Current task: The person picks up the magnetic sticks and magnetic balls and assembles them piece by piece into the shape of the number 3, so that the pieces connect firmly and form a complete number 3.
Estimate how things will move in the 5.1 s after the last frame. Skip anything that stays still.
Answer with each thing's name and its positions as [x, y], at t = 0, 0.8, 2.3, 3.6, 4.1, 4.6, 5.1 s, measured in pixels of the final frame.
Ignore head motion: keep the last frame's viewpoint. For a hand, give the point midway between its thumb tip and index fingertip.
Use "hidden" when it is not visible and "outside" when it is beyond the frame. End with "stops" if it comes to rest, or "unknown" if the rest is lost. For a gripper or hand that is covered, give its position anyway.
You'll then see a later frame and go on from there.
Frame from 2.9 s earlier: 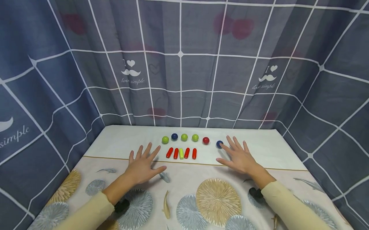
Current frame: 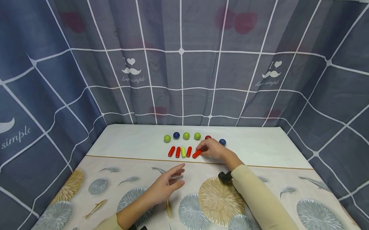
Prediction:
red magnetic stick: [197, 153] [199, 160] [197, 184] [199, 184] [200, 185] stops
left hand: [184, 174] [182, 173] [192, 186] [195, 187] [196, 189] stops
right hand: [197, 154] [200, 162] [199, 188] [219, 148] [222, 141] stops

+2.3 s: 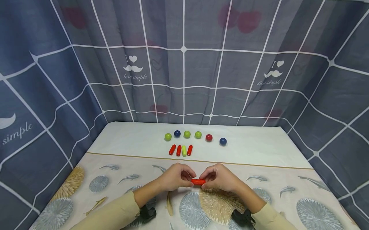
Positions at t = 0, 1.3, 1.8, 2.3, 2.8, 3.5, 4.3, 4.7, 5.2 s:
blue magnetic ball: [223, 141] [223, 141] [223, 141] [223, 141] [223, 141] [221, 146] [219, 164] [219, 174] [219, 183]
left hand: [193, 184] [196, 186] [197, 187] stops
right hand: [200, 187] [220, 147] [222, 140] [222, 141] [222, 142] [219, 147] [217, 167] [217, 177] [218, 186]

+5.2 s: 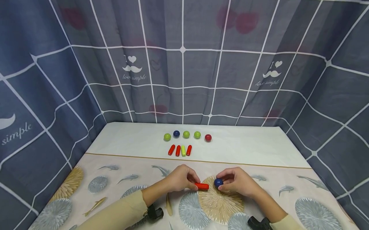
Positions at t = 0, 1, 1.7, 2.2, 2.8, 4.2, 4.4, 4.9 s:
left hand: [198, 190] [199, 187] [176, 148] [169, 134] [166, 133] [167, 137] [167, 137] [168, 141]

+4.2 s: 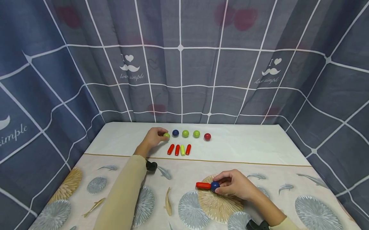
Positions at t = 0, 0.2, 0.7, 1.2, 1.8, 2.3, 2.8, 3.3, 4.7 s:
green magnetic ball: [167, 136] [166, 136] [167, 139] [171, 145] [181, 160] [187, 175] [189, 181] [190, 182] [192, 181]
left hand: [166, 136] [166, 136] [167, 140] [171, 146] [182, 163] [188, 178] [189, 186] [191, 187] [201, 188]
right hand: [214, 189] [214, 189] [214, 188] [214, 189] [214, 189] [215, 189] [214, 188] [214, 188] [211, 173]

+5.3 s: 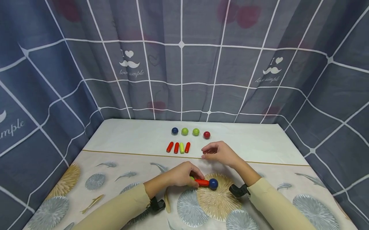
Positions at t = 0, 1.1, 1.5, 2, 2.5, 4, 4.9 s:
red magnetic stick: [187, 148] [187, 148] [187, 148] [188, 147] [187, 147] [207, 151] [212, 167]
left hand: [200, 187] [200, 186] [200, 187] [201, 187] [202, 187] [209, 186] [207, 186]
right hand: [201, 156] [189, 146] [186, 145] [185, 147] [185, 147] [205, 151] [210, 166]

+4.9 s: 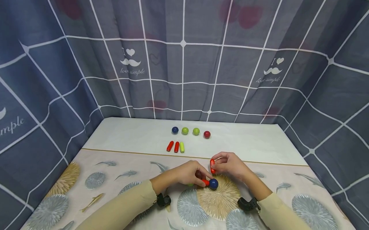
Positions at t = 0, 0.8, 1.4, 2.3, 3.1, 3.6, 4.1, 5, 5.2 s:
right hand: [211, 165] [211, 170] [212, 170] [214, 148] [207, 138] [205, 134] [205, 134] [206, 137] [206, 137]

